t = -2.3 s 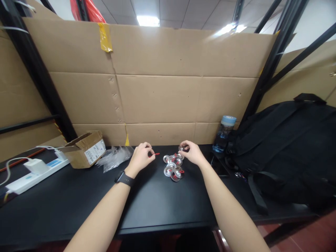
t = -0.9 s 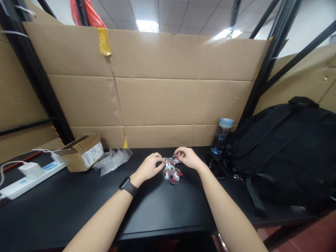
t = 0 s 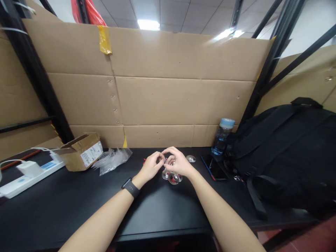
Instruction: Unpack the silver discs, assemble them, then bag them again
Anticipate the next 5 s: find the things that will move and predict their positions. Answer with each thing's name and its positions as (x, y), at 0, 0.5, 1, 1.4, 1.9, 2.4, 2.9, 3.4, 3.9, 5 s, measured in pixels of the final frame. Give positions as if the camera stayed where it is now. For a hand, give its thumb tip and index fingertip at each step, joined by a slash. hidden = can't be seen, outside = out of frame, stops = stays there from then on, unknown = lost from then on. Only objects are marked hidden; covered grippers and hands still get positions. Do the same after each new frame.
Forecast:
silver disc: (167, 160) (168, 161) (185, 151) (190, 157) stops
silver disc: hidden hidden (170, 164) (170, 164) (170, 164) (170, 164) (167, 160) stops
left hand: (164, 160)/(164, 161) (163, 159)/(162, 162) (149, 156)/(149, 157) (146, 158)/(146, 159) (148, 168)/(150, 169) (145, 159)/(146, 161) (162, 161)/(164, 160) (164, 161)/(165, 161) (162, 158)/(163, 160) (160, 157)/(161, 158)
right hand: (166, 166)/(162, 156) (165, 167)/(163, 158) (183, 155)/(183, 148) (188, 160)/(189, 155) (188, 161)/(187, 155) (172, 162)/(174, 161) (170, 156)/(171, 158) (165, 158)/(167, 160) (161, 166)/(163, 154) (162, 167)/(164, 156)

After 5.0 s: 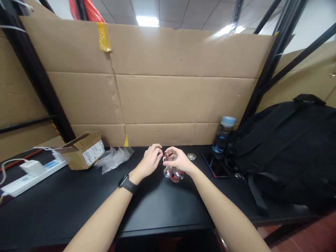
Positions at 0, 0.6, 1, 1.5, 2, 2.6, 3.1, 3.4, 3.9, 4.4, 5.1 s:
silver disc: (166, 158) (166, 158) (167, 160) (167, 159) (167, 160) (167, 159) (167, 159) (167, 160) (171, 161) (169, 160) (190, 155)
left hand: (161, 155)/(162, 156) (161, 155)/(163, 156) (162, 156)/(163, 157) (162, 156)/(164, 158) (163, 156)/(163, 158) (164, 155)/(164, 157) (164, 157)/(165, 156) (164, 157)/(164, 156) (166, 159)/(167, 159) (159, 153)/(159, 152) (151, 156)/(150, 156)
right hand: (164, 165)/(166, 154) (165, 166)/(165, 155) (167, 168)/(166, 156) (168, 169)/(167, 157) (169, 169)/(167, 158) (169, 167)/(167, 156) (169, 167)/(167, 157) (168, 169)/(167, 157) (168, 169)/(167, 160) (167, 166)/(165, 158) (191, 156)/(189, 149)

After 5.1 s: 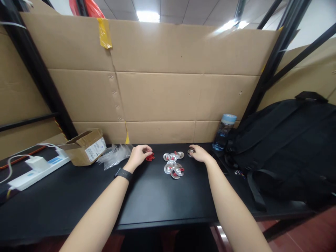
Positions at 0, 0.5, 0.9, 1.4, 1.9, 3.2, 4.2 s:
silver disc: (168, 169) (168, 169) (169, 168) (169, 168) (167, 160) (168, 155) (191, 152)
left hand: (152, 153)/(151, 152) (151, 155)/(149, 155) (169, 169)/(172, 165) (171, 169)/(173, 167) (166, 158)/(167, 159) (164, 152)/(164, 154) (149, 154)/(147, 157)
right hand: (191, 153)/(189, 147) (190, 156)/(188, 152) (192, 157)/(190, 150) (177, 155)/(175, 151) (167, 166)/(165, 158) (167, 161)/(164, 150) (191, 155)/(191, 152)

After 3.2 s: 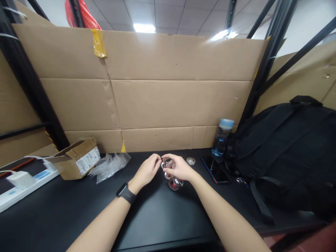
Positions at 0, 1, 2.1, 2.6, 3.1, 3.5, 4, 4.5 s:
silver disc: (165, 165) (190, 159) hidden (191, 161) (191, 161) (191, 161) hidden hidden
silver disc: (178, 182) (178, 182) (176, 176) (163, 163) (163, 163) (165, 165) (184, 155) (190, 160)
left hand: (161, 161)/(161, 163) (146, 163)/(144, 166) (158, 170)/(158, 170) (166, 165)/(166, 168) (163, 161)/(165, 165) (161, 162)/(161, 169) (144, 158)/(145, 162) (144, 163)/(143, 168)
right hand: (165, 171)/(161, 159) (190, 162)/(190, 158) (178, 174)/(177, 173) (164, 165)/(167, 164) (164, 164)/(162, 155) (163, 172)/(162, 160) (182, 160)/(182, 153) (189, 165)/(190, 159)

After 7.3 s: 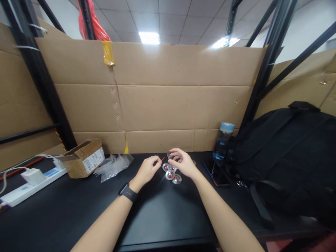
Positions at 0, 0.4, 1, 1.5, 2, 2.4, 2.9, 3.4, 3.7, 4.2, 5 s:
silver disc: (171, 155) (189, 161) (190, 162) (191, 163) (191, 163) (191, 163) (191, 163) (191, 163) hidden hidden hidden
silver disc: (172, 168) (172, 168) (172, 168) (172, 168) (173, 167) (170, 166) (166, 165) (166, 164) (181, 154) (191, 164) (191, 163)
small red stem: (162, 160) (149, 165) hidden hidden hidden hidden hidden hidden hidden hidden hidden
small red stem: hidden hidden hidden hidden hidden (168, 164) (163, 164) (159, 164) (156, 163) hidden hidden
left hand: (162, 161)/(160, 167) (148, 165)/(146, 169) (148, 167)/(146, 171) (146, 169)/(145, 170) (149, 167)/(148, 169) (167, 168)/(168, 166) (163, 166)/(164, 167) (163, 163)/(165, 165) (154, 161)/(154, 163) (146, 164)/(145, 166) (153, 163)/(153, 166)
right hand: (169, 161)/(170, 152) (189, 165)/(189, 160) (190, 164)/(189, 162) (179, 170)/(174, 162) (175, 169)/(170, 164) (171, 163)/(171, 162) (166, 167)/(165, 161) (162, 172)/(164, 160) (178, 159)/(179, 152) (191, 167)/(191, 160) (172, 165)/(166, 166)

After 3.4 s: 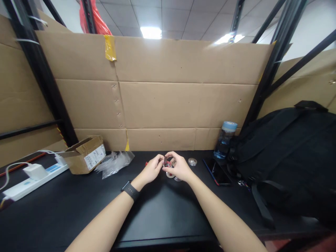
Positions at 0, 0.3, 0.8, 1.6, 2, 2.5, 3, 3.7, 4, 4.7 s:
silver disc: (167, 162) (182, 152) (192, 162) (192, 161) (192, 161) (192, 161) (192, 161) hidden hidden hidden
silver disc: (167, 165) (167, 165) (167, 165) (167, 165) (165, 167) (165, 168) (167, 164) (192, 160) (191, 160) hidden
left hand: (164, 160)/(165, 162) (155, 158)/(154, 160) (147, 161)/(146, 163) (154, 160)/(153, 163) (161, 166)/(161, 169) (165, 168)/(164, 168) (163, 162)/(165, 163) (147, 160)/(146, 162) (168, 171)/(168, 169) (173, 173)/(169, 175)
right hand: (163, 169)/(165, 158) (179, 157)/(180, 150) (192, 165)/(192, 158) (173, 163)/(167, 164) (169, 164)/(165, 166) (169, 169)/(164, 167) (163, 170)/(162, 160) (192, 161)/(193, 155) (190, 164)/(191, 158) (187, 158)/(186, 155)

